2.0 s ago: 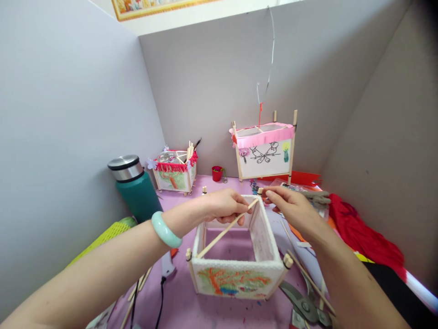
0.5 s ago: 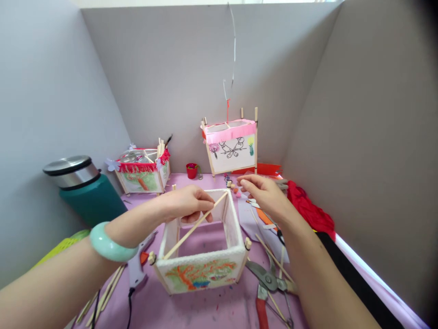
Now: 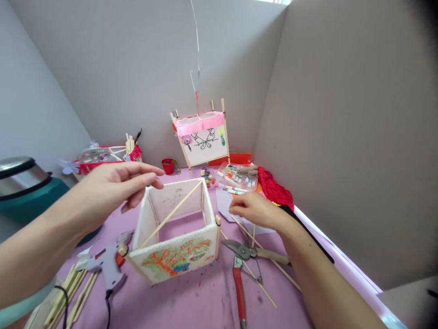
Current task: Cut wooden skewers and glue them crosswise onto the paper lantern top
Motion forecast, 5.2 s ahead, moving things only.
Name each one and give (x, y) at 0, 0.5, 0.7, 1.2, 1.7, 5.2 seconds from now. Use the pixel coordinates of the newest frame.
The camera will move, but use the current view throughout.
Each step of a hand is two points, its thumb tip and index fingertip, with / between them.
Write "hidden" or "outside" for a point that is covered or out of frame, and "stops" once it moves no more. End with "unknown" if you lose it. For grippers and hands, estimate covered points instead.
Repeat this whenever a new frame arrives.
pruning shears with red handle: (244, 255) (244, 255) (240, 258) (238, 277) (237, 279) hidden
wooden skewer: (248, 268) (248, 268) (248, 268) (244, 254) (250, 250) (244, 234)
left hand: (156, 175)/(161, 174) outside outside outside/(225, 300) outside/(223, 303) unknown
right hand: (234, 208)/(234, 215) (266, 252)/(261, 255) (267, 260)/(261, 259) (275, 294)/(273, 299) (284, 282)/(281, 290) unknown

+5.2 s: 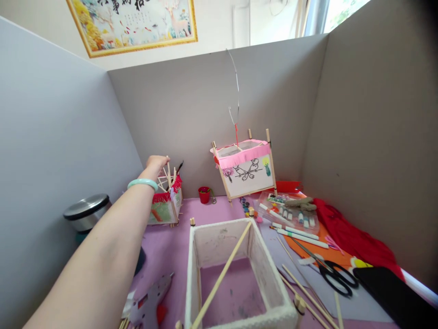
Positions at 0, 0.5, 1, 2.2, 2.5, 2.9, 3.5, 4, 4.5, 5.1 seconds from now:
wooden skewer: hidden (163, 156) (143, 121) hidden hidden hidden (174, 272) (218, 256) (239, 261) (233, 263)

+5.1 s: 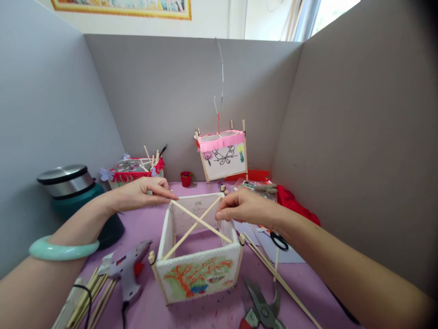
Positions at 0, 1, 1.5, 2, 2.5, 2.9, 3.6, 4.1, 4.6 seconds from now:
wooden skewer: (201, 220) (198, 219) (200, 220) (201, 221) (192, 209) (174, 199) hidden hidden outside
left hand: (170, 200)/(178, 199) (167, 201)/(167, 193) (170, 199)/(180, 184) (171, 199)/(183, 183) (160, 189)/(169, 168) (129, 179)/(133, 122) unknown
right hand: (218, 218)/(219, 222) (217, 220)/(220, 225) (218, 221)/(222, 226) (218, 219)/(224, 227) (222, 211)/(224, 221) (220, 199)/(216, 196) unknown

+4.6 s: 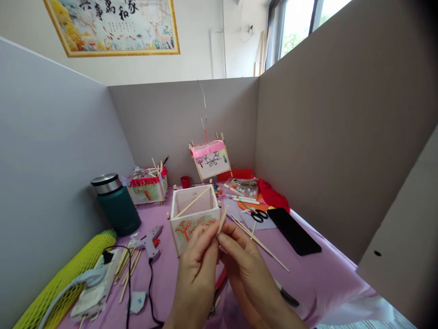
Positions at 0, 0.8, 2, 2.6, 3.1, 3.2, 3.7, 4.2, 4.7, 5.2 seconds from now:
pruning shears with red handle: (221, 282) (242, 257) (263, 258) (263, 271) (245, 284) (244, 284) (242, 283) (246, 278) (257, 269) (248, 255)
wooden skewer: (219, 230) (206, 268) (263, 308) (217, 263) (209, 276) (208, 277) (209, 275) (209, 273) (200, 275) (197, 271)
left hand: (219, 239)/(225, 222) (212, 267)/(216, 273) (268, 308)/(274, 322) (227, 254)/(226, 255) (226, 259)/(223, 264) (225, 260)/(223, 264) (224, 262)/(223, 263) (224, 262)/(222, 264) (218, 255)/(221, 258) (214, 249)/(217, 250)
right hand: (219, 233)/(218, 231) (252, 263)/(251, 261) (260, 273)/(259, 251) (263, 299)/(255, 264) (255, 321)/(236, 275) (255, 322)/(236, 276) (257, 324)/(236, 278) (262, 320)/(237, 276) (258, 301)/(245, 270) (249, 271)/(254, 252)

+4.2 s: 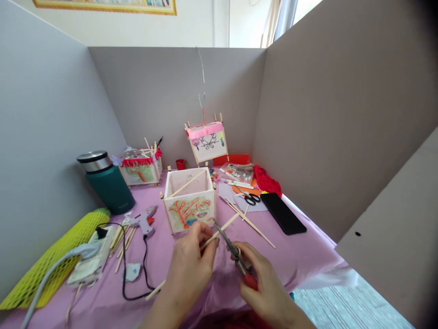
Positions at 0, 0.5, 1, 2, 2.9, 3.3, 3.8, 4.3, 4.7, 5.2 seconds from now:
pruning shears with red handle: (235, 253) (247, 245) (238, 234) (233, 218) stops
wooden skewer: (201, 249) (193, 250) (190, 246) (204, 232) (187, 174) (189, 178) (191, 181) stops
left hand: (216, 239)/(214, 240) (211, 233)/(214, 236) (207, 228)/(210, 228) (203, 231)/(208, 233) (165, 160)/(166, 159) (168, 164)/(170, 162) (170, 165)/(173, 166) (172, 167)/(174, 168) stops
right hand: (248, 287)/(227, 251) (245, 271)/(235, 246) (238, 247)/(245, 231) (226, 229)/(223, 234) (192, 177)/(195, 183) (193, 178)/(196, 184) (196, 181)/(198, 186) (195, 181)/(198, 186) (196, 180)/(200, 186) (194, 174)/(200, 180)

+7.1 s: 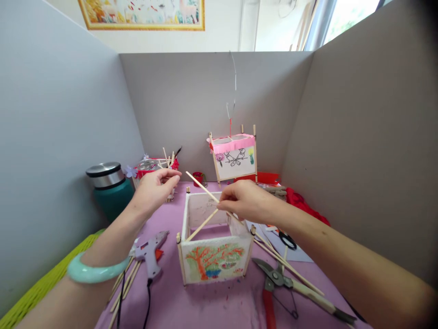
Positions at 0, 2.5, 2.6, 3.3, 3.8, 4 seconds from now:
pruning shears with red handle: (276, 279) outside outside outside outside outside
wooden skewer: (216, 200) outside outside outside outside outside
left hand: (183, 178)/(182, 176) outside outside outside outside outside/(277, 326)
right hand: (221, 206)/(226, 214) outside outside outside outside outside

